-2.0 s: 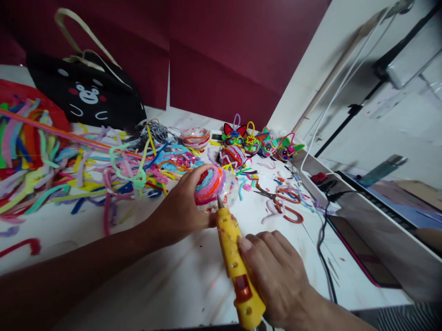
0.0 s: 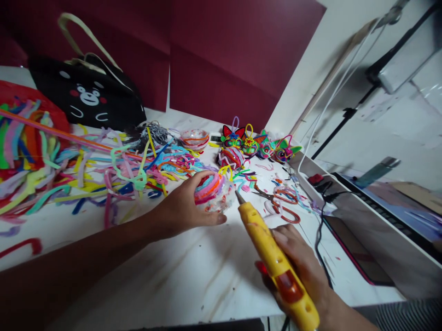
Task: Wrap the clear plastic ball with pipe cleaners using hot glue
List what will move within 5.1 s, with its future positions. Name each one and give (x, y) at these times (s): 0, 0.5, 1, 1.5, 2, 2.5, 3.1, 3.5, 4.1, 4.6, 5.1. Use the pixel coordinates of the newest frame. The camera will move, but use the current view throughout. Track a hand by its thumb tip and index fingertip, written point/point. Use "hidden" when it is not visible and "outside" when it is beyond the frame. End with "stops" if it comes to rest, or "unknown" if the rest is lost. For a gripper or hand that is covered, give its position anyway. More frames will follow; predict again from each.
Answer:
clear plastic ball wrapped with colorful pipe cleaners: (213, 191) (212, 188) (217, 194) (219, 194) (218, 194) (219, 197) (222, 195) (223, 193) (229, 193) stops
left hand: (227, 216)/(214, 174) (221, 203)/(215, 174) (225, 220)/(221, 173) (225, 211)/(224, 173) (217, 199)/(221, 175) (220, 204)/(223, 179) (220, 205)/(226, 179) (215, 206)/(229, 171) (213, 209)/(232, 170) (210, 207)/(233, 176) (211, 212)/(235, 178)

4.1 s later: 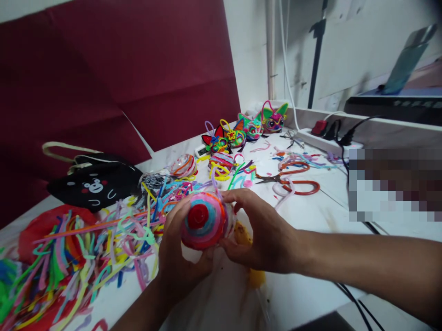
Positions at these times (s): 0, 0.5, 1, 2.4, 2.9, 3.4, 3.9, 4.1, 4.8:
clear plastic ball wrapped with colorful pipe cleaners: (207, 220) (207, 220) (208, 222) (209, 213) (199, 214) (204, 217) (207, 217) (203, 224) (193, 212)
twisted yellow pipe cleaner: (219, 172) (219, 172) (219, 172) (219, 172) (219, 172) (219, 172) (219, 172) (219, 172) (254, 176)
left hand: (209, 236)/(192, 202) (206, 235)/(197, 205) (208, 239)/(200, 207) (215, 235)/(186, 195) (201, 231)/(168, 191) (206, 234)/(178, 192) (204, 237)/(197, 198) (209, 236)/(197, 201) (200, 219)/(187, 194)
right hand: (225, 237)/(220, 206) (226, 237)/(218, 213) (227, 240)/(218, 216) (220, 227)/(226, 199) (216, 222)/(227, 194) (221, 222)/(230, 220) (211, 250)/(224, 229) (205, 275)/(218, 240) (220, 206)/(238, 212)

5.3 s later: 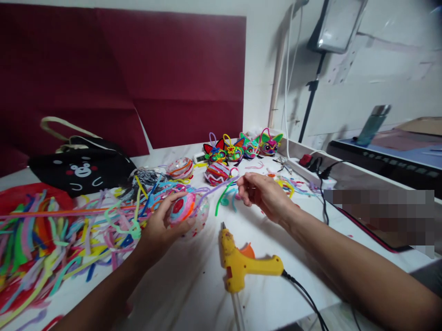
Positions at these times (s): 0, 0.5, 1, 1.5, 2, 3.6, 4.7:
clear plastic ball wrapped with colorful pipe cleaners: (188, 212) (196, 220) (194, 217) (189, 213) (192, 215) (184, 211) (183, 211)
yellow hot glue gun: (240, 264) (240, 264) (236, 264) (245, 203) (252, 159) (249, 176) hidden
left hand: (195, 216)/(186, 195) (203, 228)/(197, 203) (201, 224)/(194, 202) (196, 217)/(186, 195) (198, 223)/(188, 197) (191, 213)/(181, 192) (192, 216)/(180, 193)
right hand: (241, 174)/(239, 184) (254, 245)/(253, 238) (250, 279)/(241, 262) (259, 217)/(256, 203) (248, 177)/(260, 162) (245, 196)/(259, 177) unknown

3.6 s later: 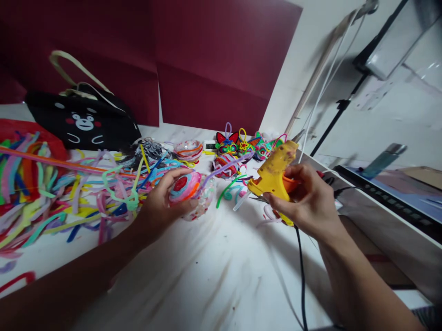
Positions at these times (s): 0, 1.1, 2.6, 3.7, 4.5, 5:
clear plastic ball wrapped with colorful pipe cleaners: (190, 193) (190, 193) (193, 201) stops
yellow hot glue gun: (274, 175) hidden (259, 219) (263, 221) stops
left hand: (199, 198)/(190, 174) (200, 201)/(190, 174) (206, 219)/(201, 181) (206, 220)/(201, 182) stops

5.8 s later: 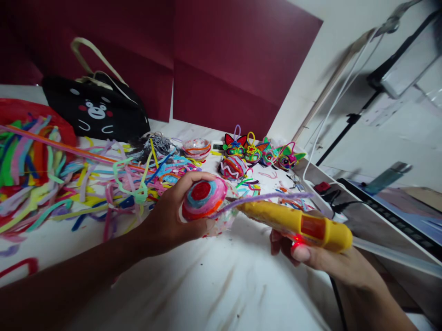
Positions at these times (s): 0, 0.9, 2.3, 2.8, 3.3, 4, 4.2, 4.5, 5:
clear plastic ball wrapped with colorful pipe cleaners: (207, 200) (208, 201) (214, 200) (245, 186) (243, 192) (237, 194) stops
yellow hot glue gun: (296, 225) hidden (282, 226) (302, 207) (287, 212) (286, 213) (290, 211) (291, 208) (284, 212)
left hand: (218, 223)/(216, 184) (216, 221)/(215, 183) (224, 215)/(215, 180) (247, 194)/(239, 167) (246, 200)/(241, 173) (239, 202)/(234, 175) stops

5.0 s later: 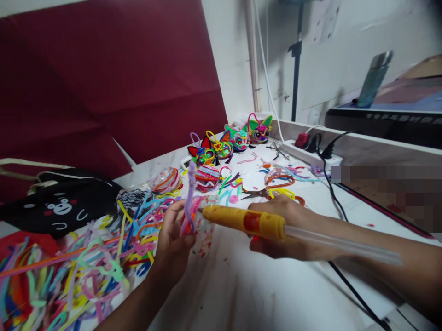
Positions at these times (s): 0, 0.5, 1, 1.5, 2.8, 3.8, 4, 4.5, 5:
clear plastic ball wrapped with colorful pipe cleaners: (198, 222) (199, 222) (200, 223) (199, 222) (200, 219) (200, 223) (197, 223) (185, 216) (207, 230)
yellow hot glue gun: (244, 222) (244, 236) (245, 221) (244, 232) (245, 247) (247, 230) (247, 221) (244, 251) (243, 286)
left hand: (199, 234)/(190, 203) (199, 233)/(190, 204) (199, 233)/(190, 204) (199, 232)/(190, 205) (200, 230)/(192, 203) (200, 231)/(191, 204) (198, 234)/(190, 205) (189, 225)/(171, 199) (222, 246)/(207, 213)
right hand: (246, 252)/(260, 241) (248, 268)/(257, 253) (246, 251)/(257, 242) (250, 256)/(257, 248) (253, 268)/(260, 259) (251, 252)/(258, 247) (251, 237)/(258, 236) (258, 258)/(251, 244) (239, 255)/(242, 225)

